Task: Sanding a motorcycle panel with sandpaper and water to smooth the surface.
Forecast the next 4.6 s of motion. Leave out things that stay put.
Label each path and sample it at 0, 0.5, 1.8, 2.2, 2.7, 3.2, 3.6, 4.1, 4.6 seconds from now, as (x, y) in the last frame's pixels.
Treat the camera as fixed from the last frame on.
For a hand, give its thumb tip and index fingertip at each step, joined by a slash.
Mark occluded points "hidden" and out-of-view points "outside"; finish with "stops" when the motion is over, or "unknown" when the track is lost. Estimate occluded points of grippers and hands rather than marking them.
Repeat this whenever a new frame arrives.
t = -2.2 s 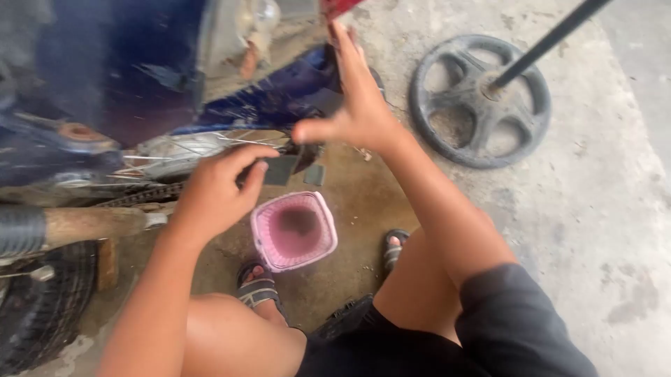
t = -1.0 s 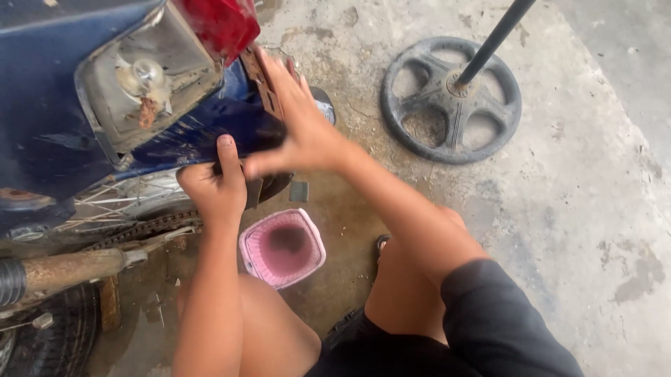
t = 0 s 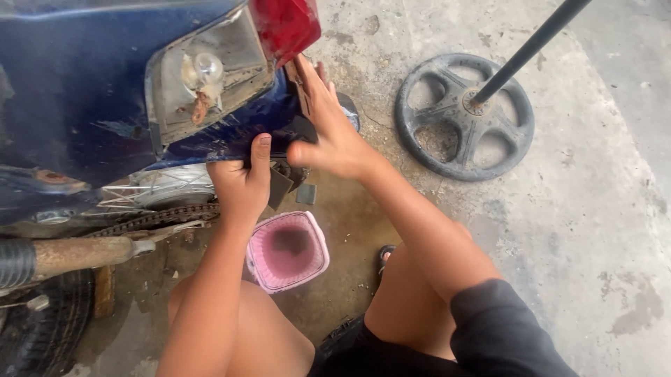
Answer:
red-edged folded sandpaper: (318, 82) (316, 80) (318, 87) (321, 101) (314, 83) (315, 84) (316, 80) (319, 86) (328, 95)
dark sandpaper sheet: (279, 188) (278, 187) (277, 200) (277, 195) (278, 194) (281, 192) (280, 192) (280, 194) (274, 205)
left hand: (264, 139)/(264, 135) (264, 137)/(266, 147) (270, 140)/(268, 157) (270, 140)/(269, 145) (271, 138)/(261, 175) (271, 140)/(269, 141) (272, 140)/(261, 177) (273, 140)/(266, 174) (270, 140)/(258, 180)
right hand: (292, 150)/(297, 54) (286, 152)/(296, 54) (274, 184)/(298, 55) (278, 211)/(304, 76) (278, 167)/(293, 52) (272, 164)/(297, 56) (273, 151)/(292, 50) (277, 168)/(299, 58) (278, 197)/(306, 68)

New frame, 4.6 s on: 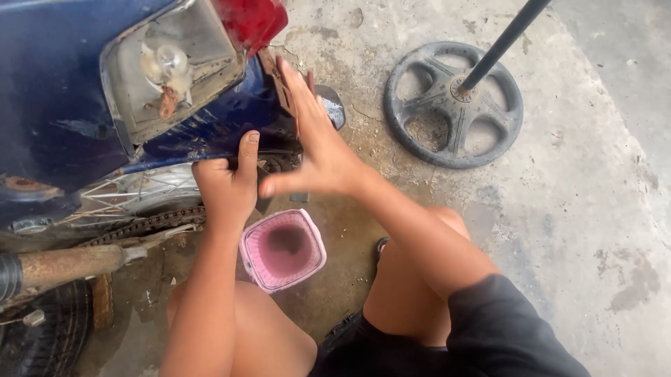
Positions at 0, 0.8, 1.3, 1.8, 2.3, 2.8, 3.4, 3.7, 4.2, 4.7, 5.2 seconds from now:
red-edged folded sandpaper: (306, 88) (308, 67) (319, 80) (318, 83) (307, 72) (317, 81) (313, 96) (309, 94) (316, 90) (311, 83) (301, 80)
left hand: (254, 137)/(244, 179) (245, 140)/(244, 173) (248, 138)/(243, 183) (246, 136)/(243, 180) (246, 137)/(244, 180) (244, 136)/(250, 162) (241, 136)/(254, 172) (242, 135)/(252, 175) (241, 137)/(247, 183) (241, 136)/(247, 180) (246, 138)/(244, 172)
right hand: (263, 193)/(283, 62) (256, 149)/(277, 44) (269, 186)/(286, 58) (270, 194)/(288, 60) (252, 165)/(280, 43) (261, 186)/(286, 58) (264, 202)/(290, 66) (257, 205)/(289, 66) (290, 145)/(301, 63) (304, 101)/(292, 62) (315, 82)/(275, 52)

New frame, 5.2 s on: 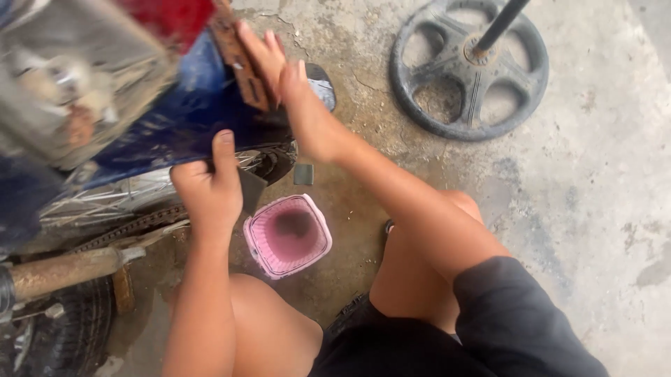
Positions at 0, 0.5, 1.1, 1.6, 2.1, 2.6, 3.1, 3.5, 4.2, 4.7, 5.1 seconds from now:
red-edged folded sandpaper: (273, 65) (254, 94) (261, 94) (279, 79) (318, 59) (295, 68) (375, 65) (283, 34) (276, 74) (287, 81) (285, 89)
dark sandpaper sheet: (252, 192) (246, 192) (246, 193) (261, 198) (240, 173) (233, 204) (233, 210) (239, 211) (252, 215) hidden hidden
left hand: (223, 134)/(226, 170) (224, 136)/(226, 133) (223, 141)/(227, 154) (246, 144)/(250, 140) (233, 107)/(238, 145) (226, 144)/(224, 177) (220, 148)/(226, 191) (223, 150)/(232, 195) (219, 146)/(238, 191) (207, 147)/(210, 199) (212, 148)/(223, 197)
right hand: (284, 68)/(241, 33) (292, 108)/(242, 53) (289, 79)/(236, 49) (311, 58)/(270, 30) (305, 50)/(272, 14) (316, 71)/(258, 34) (369, 76)/(367, 35) (289, 56)/(258, 10) (235, 214)/(256, 48) (221, 202)/(261, 38) (223, 203)/(266, 56)

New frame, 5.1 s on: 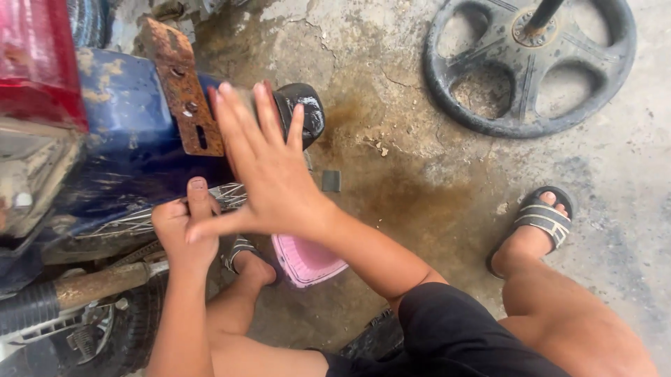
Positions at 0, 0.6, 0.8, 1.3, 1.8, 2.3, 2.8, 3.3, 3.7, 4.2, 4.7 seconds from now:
red-edged folded sandpaper: (245, 121) (247, 135) (251, 119) (257, 130) (264, 125) (261, 124) (264, 128) (257, 124) (249, 140) (248, 140) (248, 150)
left hand: (197, 177)/(211, 221) (200, 179)/(213, 222) (201, 176)/(210, 216) (201, 180)/(213, 219) (198, 182)/(191, 226) (195, 183)/(213, 218) (197, 183)/(208, 221) (199, 181)/(203, 220) (199, 179)/(214, 219) (197, 178)/(211, 219) (197, 179)/(212, 210)
right hand: (190, 235)/(220, 93) (173, 247)/(222, 105) (172, 221)/(224, 90) (177, 216)/(235, 100) (186, 186)/(238, 86) (185, 190)/(240, 89) (185, 190)/(241, 93) (179, 190)/(235, 91) (163, 235)/(228, 111) (162, 234)/(228, 114) (163, 251)/(229, 124)

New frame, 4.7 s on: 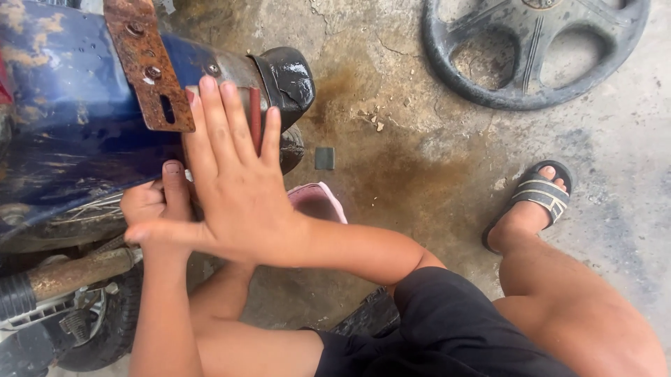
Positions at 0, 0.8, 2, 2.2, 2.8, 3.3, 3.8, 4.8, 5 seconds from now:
red-edged folded sandpaper: (223, 128) (225, 112) (224, 120) (223, 124) (222, 110) (219, 112) (224, 125) (219, 131) (232, 116)
left hand: (171, 162)/(192, 194) (170, 162)/(189, 200) (171, 164)/(170, 214) (169, 161)/(174, 199) (167, 166)/(171, 203) (168, 166)/(181, 190) (172, 163)/(175, 213) stops
right hand: (135, 243)/(197, 96) (143, 199)/(197, 77) (127, 236)/(198, 84) (120, 247)/(191, 92) (127, 215)/(199, 72) (125, 221)/(197, 73) (131, 231)/(200, 90) (126, 230)/(199, 88) (140, 198)/(211, 74)

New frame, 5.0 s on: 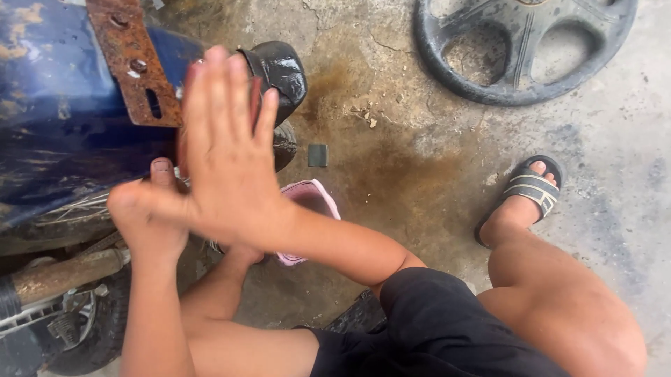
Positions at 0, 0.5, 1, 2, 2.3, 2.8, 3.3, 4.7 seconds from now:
red-edged folded sandpaper: (221, 111) (217, 119) (221, 107) (313, 42) (218, 77) (219, 88) (210, 71) (219, 72)
left hand: (160, 159)/(163, 211) (161, 159)/(177, 179) (161, 162)/(165, 185) (160, 162)/(187, 209) stops
right hand: (128, 196)/(198, 67) (122, 202)/(189, 71) (123, 181)/(194, 50) (308, 52)/(297, 20) (218, 115)/(197, 67) (192, 151)/(190, 84) (198, 112)/(183, 64) (196, 140)/(195, 102)

